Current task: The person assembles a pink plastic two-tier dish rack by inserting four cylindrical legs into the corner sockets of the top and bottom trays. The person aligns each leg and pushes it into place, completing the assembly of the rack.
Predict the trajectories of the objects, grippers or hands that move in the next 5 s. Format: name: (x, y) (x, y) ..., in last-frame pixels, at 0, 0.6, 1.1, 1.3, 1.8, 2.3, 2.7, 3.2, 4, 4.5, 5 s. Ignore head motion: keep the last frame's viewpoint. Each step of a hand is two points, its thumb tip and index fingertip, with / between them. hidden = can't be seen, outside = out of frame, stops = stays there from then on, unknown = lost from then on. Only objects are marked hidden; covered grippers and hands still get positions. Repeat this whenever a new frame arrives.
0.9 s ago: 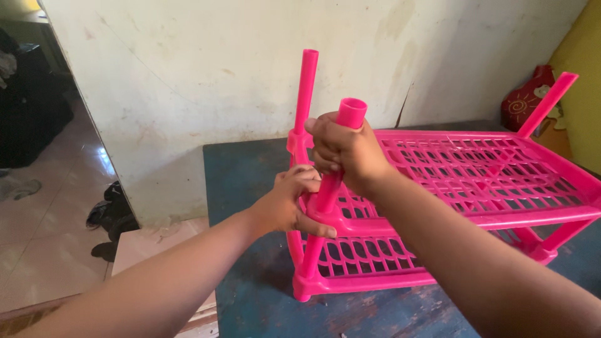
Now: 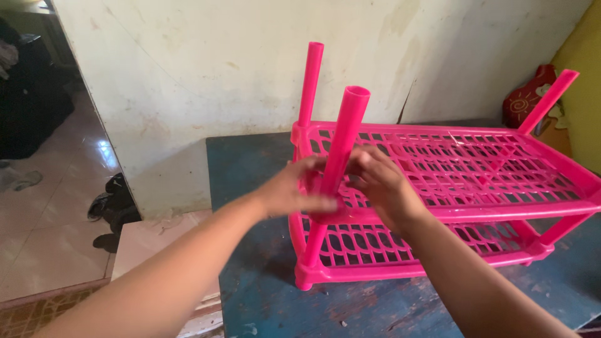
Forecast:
left hand: (336, 200)/(338, 163) (383, 100)/(364, 129) (386, 123)/(366, 133) (378, 121)/(366, 128) (379, 132)/(352, 140) (381, 118)/(366, 127) (377, 85)/(365, 114) (377, 102)/(360, 121) (370, 118)/(353, 137) (365, 121)/(358, 130) (370, 114)/(357, 133)
right hand: (363, 155)/(350, 159) (324, 221)/(344, 192) (322, 227)/(343, 195) (322, 227)/(342, 189) (321, 227)/(343, 196) (326, 227)/(344, 191) (321, 234)/(339, 183) (323, 234)/(340, 192) (317, 233)/(337, 191) stops

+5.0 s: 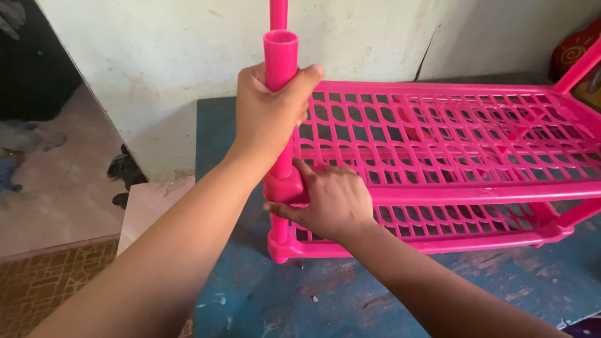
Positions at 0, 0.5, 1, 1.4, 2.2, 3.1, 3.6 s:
left hand: (317, 69)/(303, 95) (314, 77)/(305, 95) (319, 83)/(294, 101) (314, 73)/(301, 83) (315, 86)/(306, 100) (316, 72)/(303, 91) (319, 86)/(284, 96)

